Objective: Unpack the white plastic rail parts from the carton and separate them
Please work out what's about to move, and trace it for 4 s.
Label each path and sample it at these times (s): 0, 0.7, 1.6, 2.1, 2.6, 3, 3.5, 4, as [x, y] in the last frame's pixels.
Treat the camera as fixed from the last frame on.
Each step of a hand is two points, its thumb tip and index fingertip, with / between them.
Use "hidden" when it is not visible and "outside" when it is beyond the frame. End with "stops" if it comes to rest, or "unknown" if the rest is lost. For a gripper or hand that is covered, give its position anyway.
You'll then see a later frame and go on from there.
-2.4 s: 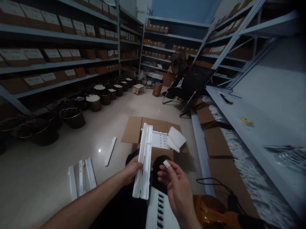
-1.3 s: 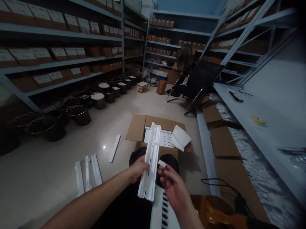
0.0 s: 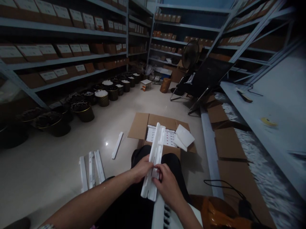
long white hinged plastic case: [154, 161] [153, 161] [153, 162] [154, 155] [154, 153] stops
small white foam block: [156, 170] [156, 170] [163, 168] [166, 164] [157, 163] [157, 162] [157, 162] hidden
left hand: [154, 168]/[159, 163] [153, 167]/[158, 161] [153, 167]/[158, 162] [153, 166]/[158, 157] [153, 166]/[157, 155] [153, 166]/[158, 154] [153, 166]/[158, 155] [156, 160]/[158, 155]
right hand: [157, 178]/[154, 170] [157, 173]/[157, 167] [163, 168]/[163, 163] [165, 163]/[166, 160] [159, 162]/[159, 161] stops

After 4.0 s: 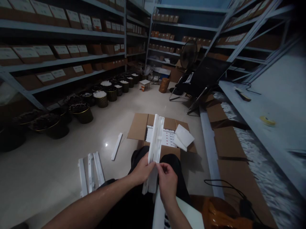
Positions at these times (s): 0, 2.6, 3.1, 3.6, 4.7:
long white hinged plastic case: [154, 154] hidden hidden [87, 170] [87, 170]
long white hinged plastic case: [117, 146] hidden [121, 137] [151, 139] [187, 177]
white slotted foam sheet: [165, 219] hidden hidden hidden [169, 185]

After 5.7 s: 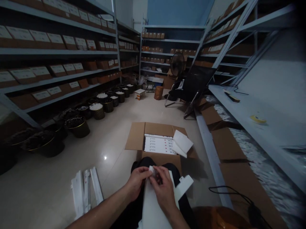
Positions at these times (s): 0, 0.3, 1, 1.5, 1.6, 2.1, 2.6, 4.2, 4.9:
long white hinged plastic case: [181, 189] [181, 189] [181, 189] [181, 189] [181, 189] [181, 189] [181, 189] [179, 193] [164, 187]
white slotted foam sheet: [155, 204] [155, 204] [155, 204] [155, 203] [155, 203] [155, 204] [155, 205] [163, 146] [163, 146]
small white foam block: [152, 169] [151, 171] [153, 176] [159, 174] [158, 176] [158, 177] [158, 179] hidden hidden
left hand: [152, 173]/[152, 172] [151, 176]/[151, 171] [149, 172]/[148, 171] [151, 178]/[152, 171] [151, 177]/[152, 171] [150, 175]/[151, 173] [152, 174]/[152, 173] [178, 174]/[175, 170] [171, 184]/[169, 174]
right hand: [153, 176]/[153, 167] [153, 176]/[153, 168] [153, 176]/[154, 174] [157, 176]/[156, 171] [154, 176]/[154, 170] [152, 176]/[152, 169] [153, 175]/[152, 172] [176, 187]/[178, 187] [173, 176]/[164, 182]

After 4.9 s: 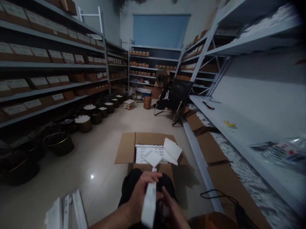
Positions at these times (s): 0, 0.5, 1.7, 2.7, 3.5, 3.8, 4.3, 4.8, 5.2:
long white hinged plastic case: [150, 198] [171, 194] [155, 196] [150, 211] [148, 208] stops
small white foam block: hidden hidden hidden [192, 181] [176, 198] [170, 204] [170, 202] [170, 194] hidden
small white foam block: hidden hidden hidden [191, 174] [162, 191] [163, 187] [166, 189] [160, 185] [154, 186]
left hand: [159, 195]/[157, 185] [158, 194]/[159, 174] [150, 175]/[153, 176] [157, 207]/[161, 201] [153, 194]/[154, 191] [153, 195]/[155, 190] [154, 191]/[155, 187] [150, 197]/[156, 190] [151, 194]/[155, 185]
right hand: [163, 186]/[155, 195] [169, 184]/[164, 187] [160, 199]/[162, 207] [188, 177]/[185, 166] [166, 186]/[163, 187] [166, 190]/[164, 183] [166, 187]/[164, 184] [160, 184]/[160, 182] [155, 186]/[156, 183]

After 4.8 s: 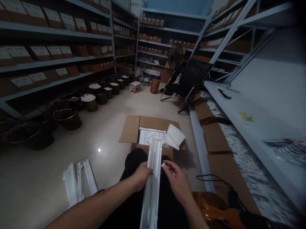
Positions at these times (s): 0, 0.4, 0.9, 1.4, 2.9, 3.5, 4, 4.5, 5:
long white hinged plastic case: [152, 183] [152, 182] [152, 181] [152, 181] [150, 183] [149, 183] [148, 182] [149, 182] [154, 175]
small white foam block: [174, 174] hidden hidden hidden [164, 173] hidden hidden hidden [172, 169]
small white foam block: [164, 166] [158, 165] [157, 165] [157, 165] [157, 168] [157, 167] [156, 166] hidden hidden
left hand: [153, 175]/[159, 169] [155, 172]/[159, 165] [156, 167]/[159, 164] [157, 166]/[159, 164] [155, 166]/[158, 169] [154, 165]/[157, 167] [154, 164]/[156, 168] [155, 166]/[157, 168] [157, 180]/[162, 174]
right hand: [165, 165]/[164, 163] [159, 166]/[159, 163] [160, 164]/[161, 164] [159, 163]/[161, 164] [156, 168]/[162, 165] [156, 166]/[161, 165] [158, 166]/[160, 166] unknown

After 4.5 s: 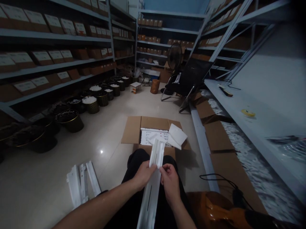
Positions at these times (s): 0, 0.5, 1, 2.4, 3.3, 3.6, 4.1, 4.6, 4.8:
long white hinged plastic case: [152, 183] [156, 175] [152, 168] [153, 166] [153, 166] [153, 165] stops
small white foam block: hidden [174, 169] [169, 165] [163, 169] [157, 170] stops
left hand: [157, 166]/[159, 168] [159, 180]/[164, 174] [154, 170]/[156, 163] [153, 171]/[158, 164] [155, 163]/[158, 160] [156, 160]/[158, 160] [157, 173]/[159, 161] stops

